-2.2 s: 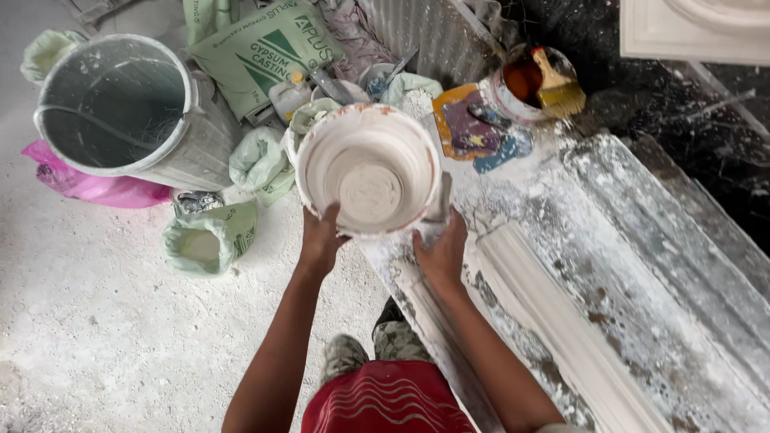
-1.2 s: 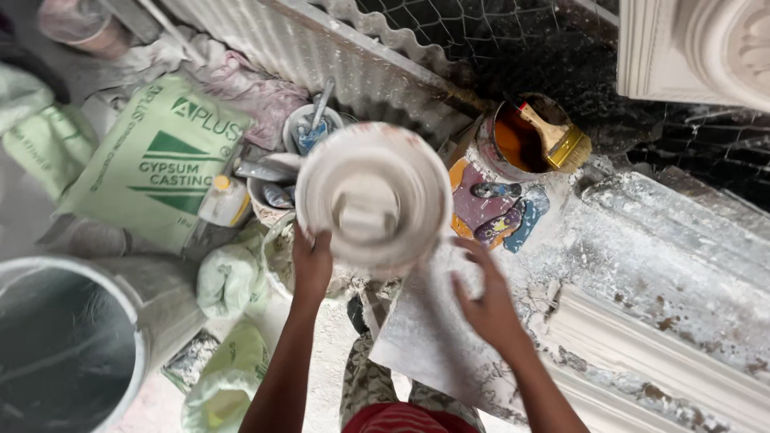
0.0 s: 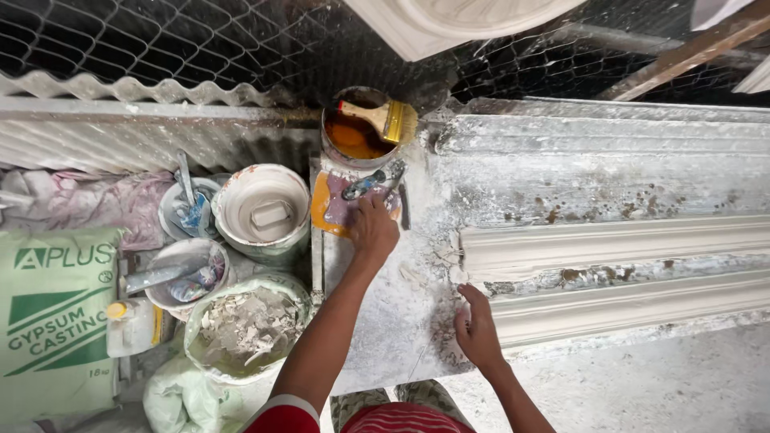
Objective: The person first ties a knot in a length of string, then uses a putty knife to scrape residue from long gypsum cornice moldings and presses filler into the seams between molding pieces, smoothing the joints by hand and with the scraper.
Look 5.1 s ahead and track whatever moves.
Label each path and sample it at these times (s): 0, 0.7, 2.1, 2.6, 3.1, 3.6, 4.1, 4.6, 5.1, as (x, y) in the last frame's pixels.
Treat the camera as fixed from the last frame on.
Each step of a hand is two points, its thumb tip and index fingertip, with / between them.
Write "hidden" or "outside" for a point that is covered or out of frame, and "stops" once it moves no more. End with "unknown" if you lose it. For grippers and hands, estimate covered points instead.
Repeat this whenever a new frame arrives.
metal putty knife with dark handle: (387, 196) (315, 322) (468, 359) (459, 324) (469, 334) (473, 326) (470, 335) (467, 324) (464, 332)
left hand: (386, 219)/(377, 204) (324, 329)/(308, 319) (446, 359)/(440, 352) (447, 322)/(442, 319) (450, 336)/(447, 328) (466, 329)/(460, 315) (450, 336)/(447, 329) (459, 329)/(454, 322) (449, 333)/(446, 325)
right hand: (461, 310)/(462, 289) (438, 339)/(439, 312) (453, 287)/(463, 287) (455, 292)/(448, 284) (454, 298)/(457, 295) (463, 283)/(465, 278) (458, 294)/(456, 289) (457, 292)/(458, 285) (454, 300)/(456, 297)

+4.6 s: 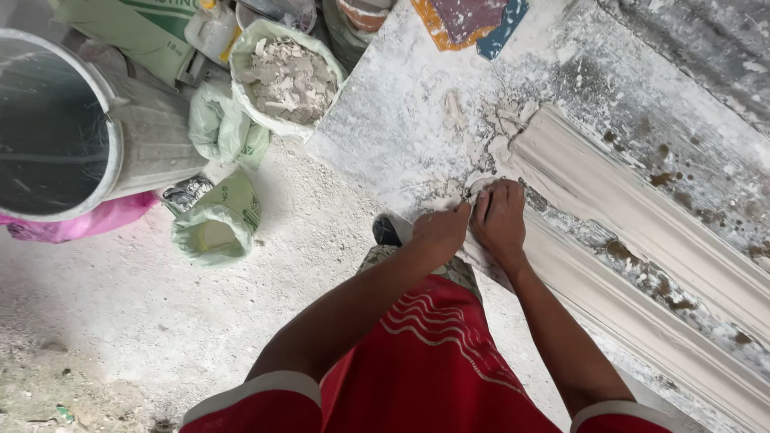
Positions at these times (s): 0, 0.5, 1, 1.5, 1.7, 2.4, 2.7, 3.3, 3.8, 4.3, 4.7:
metal putty knife with dark handle: (466, 204) (457, 207) (453, 211) (453, 202) (437, 206) (451, 202) (463, 204) (486, 209) (542, 256) (531, 236) (475, 206)
left hand: (457, 226)/(459, 219) (446, 223)/(449, 216) (442, 232)/(443, 225) (437, 225)/(441, 213) (430, 216)/(426, 205) (436, 227)/(437, 216) (440, 199)/(432, 198) (485, 212)/(480, 208) (502, 251)/(506, 232) (517, 247)/(506, 224) (461, 223)/(465, 205)
right hand: (483, 193)/(490, 189) (474, 196)/(478, 196) (476, 196)/(476, 194) (475, 192)/(475, 191) (464, 197)/(474, 197) (470, 205)/(470, 212) (469, 199)/(470, 207) (489, 253)/(500, 213) (539, 266)/(534, 247) (538, 257)/(538, 231) (515, 294)/(544, 271)

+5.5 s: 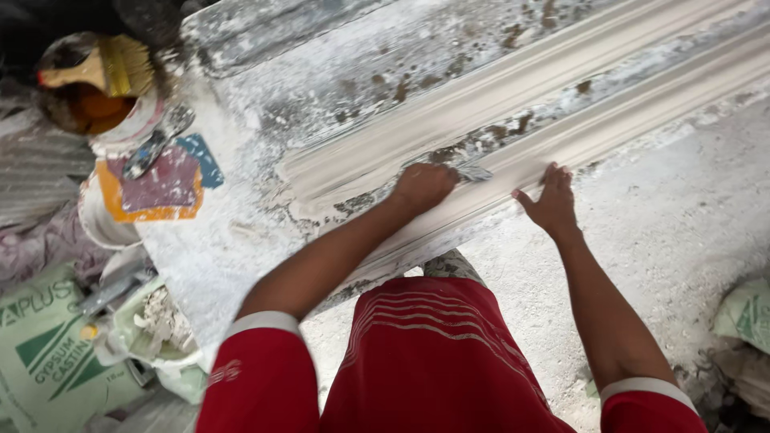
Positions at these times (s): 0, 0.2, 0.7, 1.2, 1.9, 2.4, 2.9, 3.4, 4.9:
metal putty knife with dark handle: (462, 174) (406, 197) (501, 131) (460, 170) (509, 144) (577, 117) (636, 81) (720, 32) outside
left hand: (449, 178)/(453, 176) (385, 209)/(393, 196) (482, 134)/(477, 133) (446, 184)/(450, 160) (485, 157)/(506, 140) (553, 123)/(560, 115) (611, 87)/(624, 78) (699, 35)/(703, 28) outside
right hand: (505, 189)/(555, 153) (500, 191)/(548, 158) (496, 210)/(508, 180) (591, 141)/(642, 110) (591, 151)/(640, 120) (582, 151)/(631, 123) (668, 127)/(693, 108) (730, 78)/(756, 55) outside

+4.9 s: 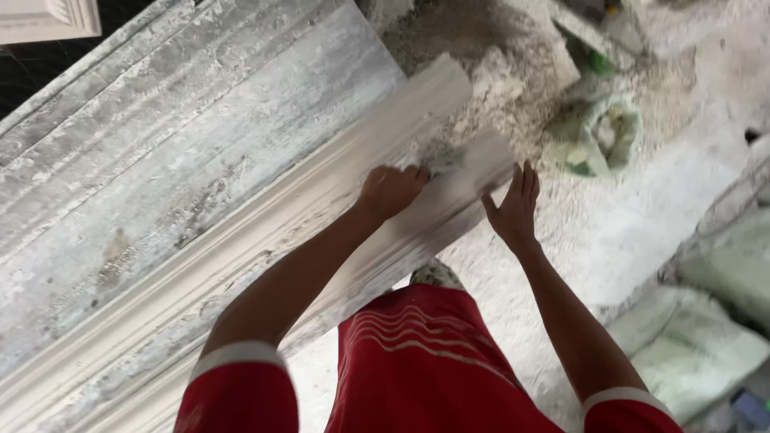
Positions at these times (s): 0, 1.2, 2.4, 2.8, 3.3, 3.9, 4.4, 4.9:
metal putty knife with dark handle: (431, 166) (457, 158) (501, 196) (521, 199) (518, 190) (507, 162) (521, 146) (502, 147)
left hand: (414, 183)/(423, 168) (427, 177)/(432, 165) (486, 212)/(489, 202) (435, 177)/(422, 157) (427, 186)/(419, 166) (430, 188)/(420, 167) (389, 132)/(370, 116) (381, 120)/(359, 106)
right hand: (479, 191)/(518, 160) (467, 188)/(508, 155) (510, 213)/(502, 202) (534, 205)/(524, 193) (527, 198)/(515, 189) (519, 170)/(508, 161) (527, 153)/(518, 146) (511, 153)/(500, 142)

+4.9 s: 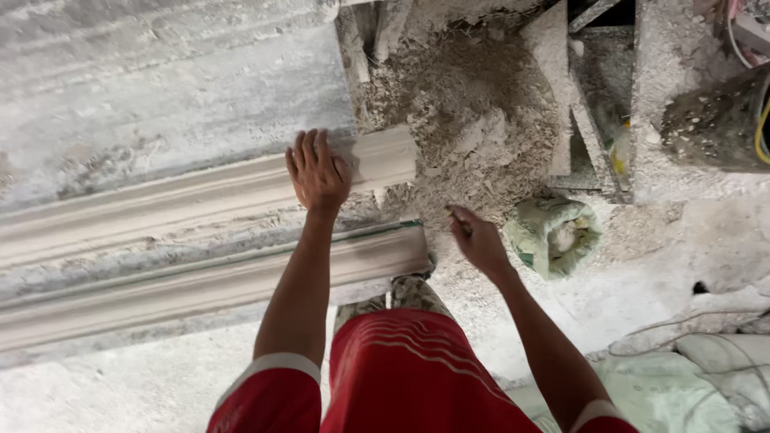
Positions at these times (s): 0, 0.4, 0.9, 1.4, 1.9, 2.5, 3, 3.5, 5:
metal putty knife with dark handle: (452, 213) (452, 195) (438, 160) (464, 140) (439, 132) (344, 238) (137, 373) (1, 378) outside
left hand: (335, 144)/(322, 119) (337, 145)/(324, 122) (340, 146)/(326, 119) (347, 145)/(333, 120) (362, 144)/(346, 116) (344, 245)/(352, 227) (138, 373)/(155, 367) (12, 380)/(4, 377) outside
right hand: (456, 224)/(454, 206) (453, 207)/(450, 193) (446, 175)/(446, 163) (467, 161)/(468, 149) (456, 151)/(459, 129) (354, 250)/(352, 246) (170, 349)/(182, 341) outside/(3, 319) outside

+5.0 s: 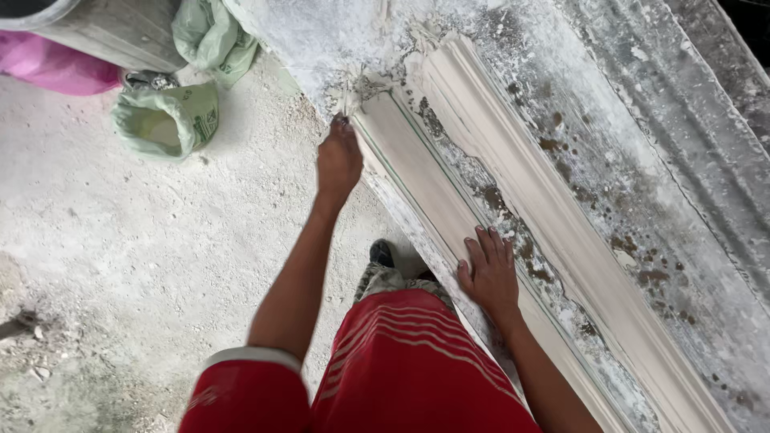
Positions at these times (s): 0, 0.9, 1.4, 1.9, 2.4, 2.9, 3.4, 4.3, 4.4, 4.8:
metal putty knife with dark handle: (342, 118) (377, 172) (401, 202) (430, 241) (493, 312) (567, 394) outside outside outside outside
left hand: (351, 139)/(346, 129) (343, 166)/(366, 172) (368, 200)/(385, 199) (405, 241)/(419, 242) (468, 306)/(486, 309) (542, 395)/(559, 399) outside outside outside outside
right hand: (464, 262)/(470, 240) (469, 304)/(493, 295) (481, 308)/(513, 306) (473, 328)/(509, 335) (489, 367)/(518, 370) outside outside outside outside outside

